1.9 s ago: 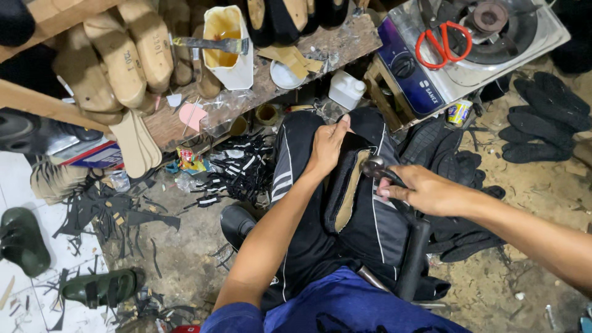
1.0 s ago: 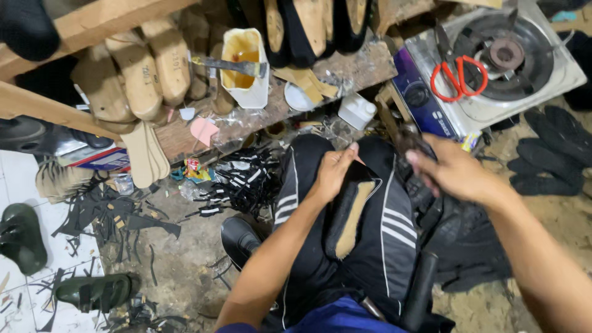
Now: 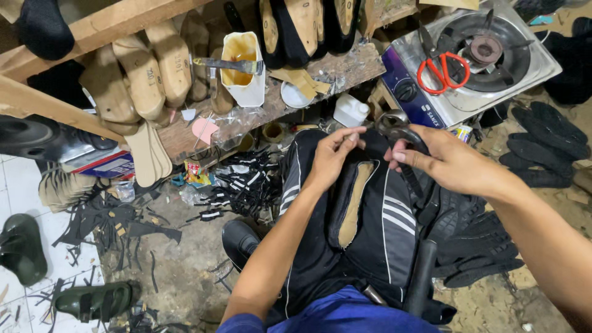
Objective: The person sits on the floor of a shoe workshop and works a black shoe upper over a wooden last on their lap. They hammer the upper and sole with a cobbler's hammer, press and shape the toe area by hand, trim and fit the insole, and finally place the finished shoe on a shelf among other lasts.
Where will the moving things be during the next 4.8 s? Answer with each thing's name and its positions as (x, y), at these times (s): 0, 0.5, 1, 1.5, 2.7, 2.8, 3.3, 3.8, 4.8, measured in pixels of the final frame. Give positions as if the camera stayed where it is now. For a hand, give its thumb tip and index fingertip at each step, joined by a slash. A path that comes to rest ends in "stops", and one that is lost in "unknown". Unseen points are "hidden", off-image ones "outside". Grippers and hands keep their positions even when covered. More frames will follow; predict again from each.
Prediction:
metal lasting pincers: (404, 143) (416, 167) (393, 207) (377, 192) (377, 184) (375, 178) (383, 183) (381, 179) (380, 184)
left hand: (353, 134)/(363, 132) (345, 139)/(347, 146) (357, 147)/(362, 166) (351, 139)/(357, 161) (357, 141)/(360, 161) (354, 140)/(357, 160) (357, 143)/(360, 163) (352, 141)/(357, 163) (355, 144)/(363, 166)
right hand: (398, 154)/(400, 155) (408, 171)/(404, 174) (389, 216)/(383, 217) (368, 202)/(371, 208) (406, 199)/(404, 191) (402, 196)/(401, 188) (414, 198)/(410, 189) (405, 195)/(400, 182) (388, 204)/(396, 194)

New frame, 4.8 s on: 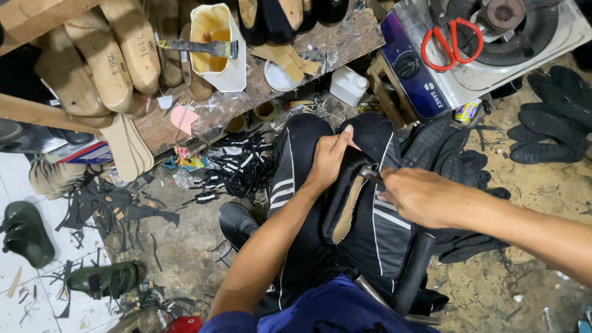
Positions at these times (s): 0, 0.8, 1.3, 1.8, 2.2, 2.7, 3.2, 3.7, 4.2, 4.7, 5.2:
black shoe on wooden last: (346, 197) (343, 196) (334, 169) (316, 174) (320, 174) (309, 176) (303, 179) (302, 180) (299, 182) (292, 183) (295, 154)
metal lasting pincers: (374, 177) (398, 182) (366, 192) (351, 193) (342, 189) (335, 192) (320, 196) (312, 197) (310, 200) (308, 199) (309, 281)
left hand: (349, 129)/(358, 152) (348, 129)/(355, 151) (313, 112)/(334, 137) (286, 107)/(311, 144) (295, 108)/(315, 144) (268, 119)/(291, 154) (259, 124)/(280, 158) (256, 129)/(274, 162) (248, 132)/(267, 164) (237, 136)/(256, 167) (202, 118)/(221, 139)
right hand: (382, 199)/(391, 187) (381, 189)/(405, 203) (361, 212)/(379, 202) (349, 222)/(369, 212) (342, 217)/(363, 208) (334, 224)/(353, 211) (320, 224)/(332, 210) (315, 224)/(331, 212) (311, 229)/(325, 216) (305, 222)/(314, 221) (371, 272)/(373, 251)

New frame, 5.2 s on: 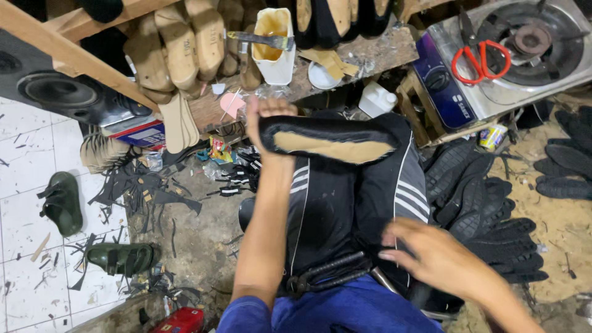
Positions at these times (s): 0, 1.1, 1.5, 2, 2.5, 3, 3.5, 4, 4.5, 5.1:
black shoe on wooden last: (327, 142) (363, 145) (367, 145) (366, 148) (369, 148) (364, 146) (363, 163) (363, 167) (353, 167) (353, 170)
cobbler's hammer with black handle: (421, 294) (362, 153) (363, 155) (391, 168) (382, 174) (385, 150) (421, 185) (456, 181) (423, 167) (437, 212)
left hand: (252, 99)/(265, 120) (295, 109)/(310, 125) (299, 108)/(313, 125) (299, 109)/(314, 125) (301, 111)/(317, 125) (298, 107)/(316, 119) (375, 138)/(338, 114) (390, 171)/(389, 128) (383, 166)/(380, 130) (382, 167)/(377, 129)
right hand: (388, 261)/(391, 244) (348, 166)/(352, 154) (350, 161)/(357, 158) (364, 173)/(367, 172) (352, 180)/(357, 170) (370, 164)/(376, 151) (400, 199)/(402, 183) (433, 189)/(435, 183) (410, 179)/(419, 182) (411, 193)/(417, 188)

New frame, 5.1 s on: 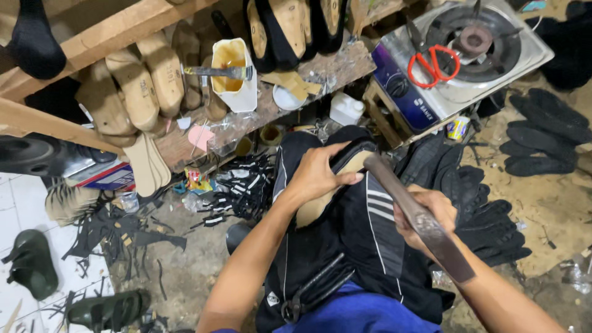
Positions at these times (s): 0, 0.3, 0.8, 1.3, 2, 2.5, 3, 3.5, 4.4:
black shoe on wooden last: (331, 186) (332, 185) (331, 187) (330, 184) (330, 186) (340, 163) (339, 164) (348, 131) (315, 157)
cobbler's hammer with black handle: (418, 217) (430, 201) (429, 194) (404, 172) (395, 181) (502, 208) (420, 176) (478, 175) (414, 193)
left hand: (359, 180)/(348, 143) (359, 180)/(346, 142) (356, 179)/(345, 146) (357, 178)/(343, 145) (359, 184)/(349, 142) (356, 176)/(355, 118) (354, 162)/(361, 121) (356, 159)/(325, 91) (342, 181)/(320, 126)
right hand: (390, 203)/(395, 198) (396, 200)/(402, 195) (393, 189)/(396, 184) (391, 190)/(397, 184) (380, 198)/(381, 190) (474, 209)/(463, 204) (402, 199)/(408, 182) (449, 200)/(446, 203) (396, 216)/(401, 197)

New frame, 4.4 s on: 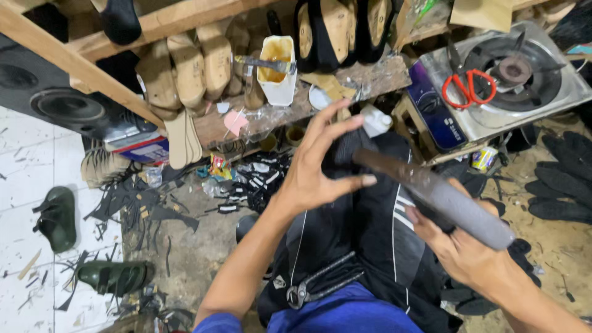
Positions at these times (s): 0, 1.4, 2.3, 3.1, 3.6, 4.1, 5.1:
black shoe on wooden last: (344, 148) (307, 161) (310, 188) (324, 204) (306, 144) (303, 147) (302, 129)
metal lasting pincers: (322, 281) (322, 281) (322, 281) (322, 281) (316, 289) (314, 287) (301, 280)
cobbler's hammer with black handle: (435, 196) (363, 178) (380, 260) (400, 268) stops
left hand: (365, 177)/(356, 118) (273, 171)/(279, 151) (273, 194)/(284, 186) (297, 178)/(314, 161) (312, 137)/(304, 127) (305, 141)/(299, 134) (319, 186)/(304, 155)
right hand: (413, 219)/(420, 201) (357, 204)/(354, 207) (393, 272)/(391, 259) (368, 227)/(342, 231) (327, 288)/(326, 270) (329, 278)/(330, 261) (331, 208)/(334, 153)

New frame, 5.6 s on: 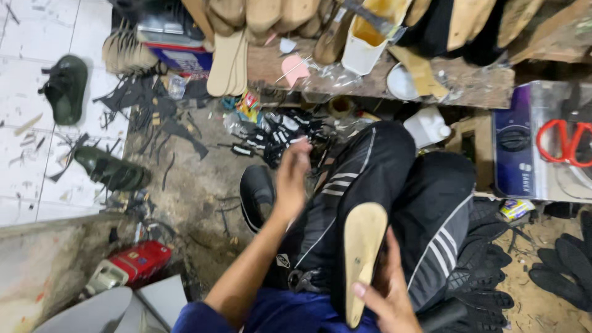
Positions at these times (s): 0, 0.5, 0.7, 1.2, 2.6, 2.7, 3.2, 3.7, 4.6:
black shoe on wooden last: (361, 250) (347, 251) stops
black decorative strap with buckle: hidden hidden hidden (296, 150) (382, 194) (381, 183) (375, 205) (359, 208) (365, 214)
left hand: (303, 156)/(307, 147) (293, 158)/(291, 153) (294, 156)/(288, 150) (306, 144)/(304, 146) (361, 177)/(362, 176) (343, 167)/(345, 168) (342, 187)/(347, 187) (328, 194)/(328, 194) (334, 202)/(337, 196)
right hand: (353, 284)/(384, 226) (414, 258)/(431, 224) (444, 251)/(460, 225) (429, 231)/(424, 217) (430, 204)/(429, 198) (438, 220)/(417, 226) (412, 210)/(403, 212) (387, 213)/(384, 215) (392, 221)/(396, 219)

